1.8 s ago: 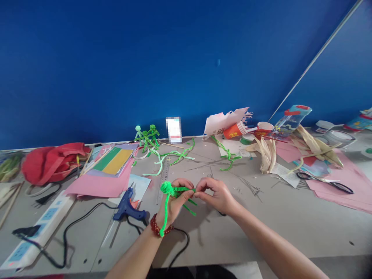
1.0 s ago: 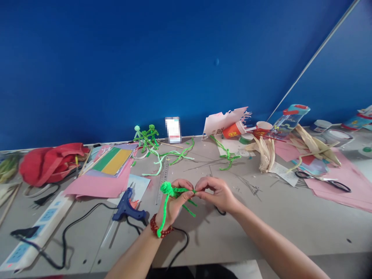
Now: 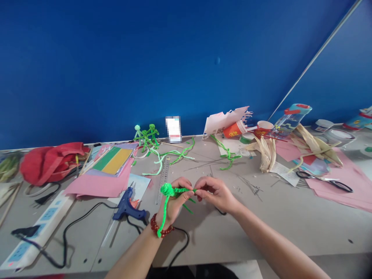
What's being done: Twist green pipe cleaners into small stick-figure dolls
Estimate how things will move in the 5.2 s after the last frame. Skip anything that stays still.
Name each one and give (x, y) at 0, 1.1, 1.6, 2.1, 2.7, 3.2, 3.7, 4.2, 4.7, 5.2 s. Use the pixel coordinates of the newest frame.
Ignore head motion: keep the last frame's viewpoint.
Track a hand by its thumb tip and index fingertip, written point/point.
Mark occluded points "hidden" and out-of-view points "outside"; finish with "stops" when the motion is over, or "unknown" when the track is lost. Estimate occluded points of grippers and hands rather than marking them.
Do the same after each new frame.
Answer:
green pipe-cleaner stick-figure doll: (171, 192) (176, 187) (178, 183) (177, 185) (177, 186) (183, 186) (186, 181) (189, 181) (190, 181) (193, 181)
left hand: (192, 190)/(191, 192) (186, 184)/(188, 185) (187, 183)/(187, 181) (188, 185)/(186, 183) (188, 185)/(188, 184) (188, 185)/(191, 182) (186, 182)/(184, 183) (190, 186)/(186, 180) (190, 185)/(187, 181) (191, 185)/(189, 186)
right hand: (197, 192)/(197, 194) (198, 187)/(198, 189) (197, 186)/(197, 186) (200, 184)/(199, 185) (201, 184)/(198, 186) (198, 184)/(197, 187) (196, 185)/(196, 179) (198, 182)/(199, 180) (194, 187)/(198, 189) (194, 189)/(198, 189)

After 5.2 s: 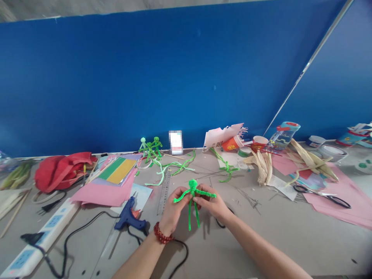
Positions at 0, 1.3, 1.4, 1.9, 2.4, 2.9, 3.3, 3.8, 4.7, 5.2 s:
green pipe-cleaner stick-figure doll: (193, 191) (181, 188) (181, 188) (179, 192) (187, 198) (187, 199) (188, 201) (189, 203) (192, 206) (186, 197)
green pipe cleaner: hidden hidden hidden hidden (171, 170) (171, 170) (177, 170) (208, 157) (225, 164) (220, 161)
left hand: (191, 196)/(189, 196) (181, 191)/(183, 190) (180, 191)/(183, 190) (179, 197)/(183, 197) (186, 203)/(190, 198) (187, 205)/(191, 203) (188, 207)/(192, 203) (189, 208)/(193, 204) (191, 214)/(196, 204) (185, 201)/(189, 201)
right hand: (194, 199)/(198, 199) (193, 203)/(195, 204) (194, 197)/(195, 201) (192, 200)/(191, 202) (195, 182)/(195, 186) (180, 168)/(178, 167) (185, 171)/(183, 172) (211, 152)/(213, 151) (235, 170)/(229, 166) (183, 178)/(177, 174)

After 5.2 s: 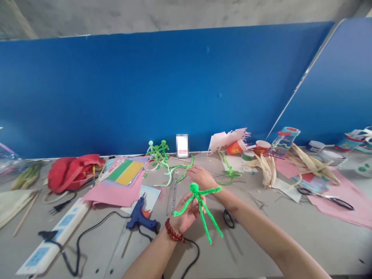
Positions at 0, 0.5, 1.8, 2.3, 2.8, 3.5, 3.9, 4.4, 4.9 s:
green pipe-cleaner stick-figure doll: (197, 195) (198, 192) (210, 204) (205, 199) (195, 187) (202, 191) (203, 192) (203, 192) (204, 196)
left hand: (197, 199)/(200, 199) (197, 196)/(200, 195) (210, 210)/(213, 206) (205, 204)/(207, 199) (198, 193)/(198, 190) (203, 195)/(202, 195) (205, 195)/(202, 196) (203, 195)/(203, 197) (200, 196)/(200, 197)
right hand: (191, 179)/(185, 175) (187, 183)/(187, 181) (198, 184)/(194, 183) (188, 182)/(188, 183) (201, 188)/(198, 187) (205, 193)/(206, 193) (205, 195)/(207, 195) (205, 194)/(205, 195) (202, 200)/(204, 198)

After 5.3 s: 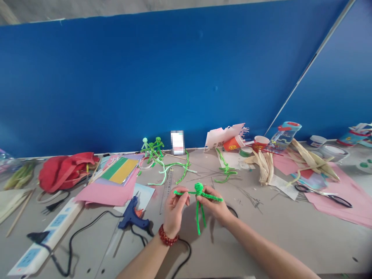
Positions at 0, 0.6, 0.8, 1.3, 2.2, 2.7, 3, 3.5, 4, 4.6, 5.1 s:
left hand: (186, 194)/(186, 193) (184, 190)/(182, 189) (183, 190)/(182, 191) (180, 189)/(180, 188) (182, 191)/(184, 190) (183, 190)/(183, 188) (181, 189)/(183, 188) (180, 189)/(179, 190) (181, 193)/(181, 192) (174, 190)/(176, 186) (196, 197)/(194, 191)
right hand: (198, 197)/(202, 200) (200, 194)/(204, 195) (201, 193)/(204, 195) (202, 192)/(205, 194) (202, 190)/(206, 193) (202, 192)/(206, 192) (202, 192)/(206, 193) (200, 195)/(205, 196) (201, 192)/(204, 193) (199, 197)/(203, 198) (197, 201)/(197, 196)

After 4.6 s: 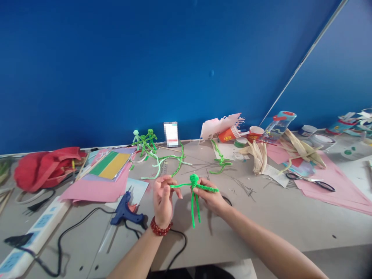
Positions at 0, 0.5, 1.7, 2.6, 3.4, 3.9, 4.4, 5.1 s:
green pipe-cleaner stick-figure doll: (194, 186) (191, 187) (171, 178) (161, 178) (182, 181) (185, 186) stops
left hand: (168, 184)/(170, 179) (191, 189)/(189, 184) (174, 180)/(172, 182) (164, 180)/(166, 185) (183, 185)/(183, 186) (189, 189)/(187, 190) stops
right hand: (194, 190)/(198, 190) (192, 194)/(192, 189) (196, 179)/(194, 182) (180, 157)/(176, 158) (196, 186)/(190, 185) (197, 189)/(192, 190) stops

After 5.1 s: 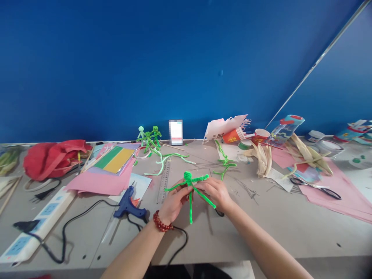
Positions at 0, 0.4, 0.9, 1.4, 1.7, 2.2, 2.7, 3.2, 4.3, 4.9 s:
green pipe-cleaner stick-figure doll: (189, 184) (187, 183) (182, 182) (177, 178) (182, 179) (185, 181) (187, 181) (187, 183) stops
long green pipe cleaner: hidden hidden hidden hidden (210, 230) (211, 218) (212, 217) (235, 204) (241, 187) (226, 161)
left hand: (193, 187)/(191, 186) (191, 187)/(190, 188) (187, 184)/(187, 187) (181, 180)/(180, 182) (186, 182)/(184, 184) (189, 184)/(187, 186) (191, 185)/(186, 191) (191, 186)/(189, 191) stops
right hand: (199, 189)/(194, 188) (198, 190)/(195, 190) (193, 189)/(190, 187) (194, 194)/(187, 189) (200, 196)/(193, 194) (197, 187)/(193, 186) (198, 188)/(192, 188) (195, 187)/(195, 193) (206, 179)/(208, 178) (210, 175)/(210, 168)

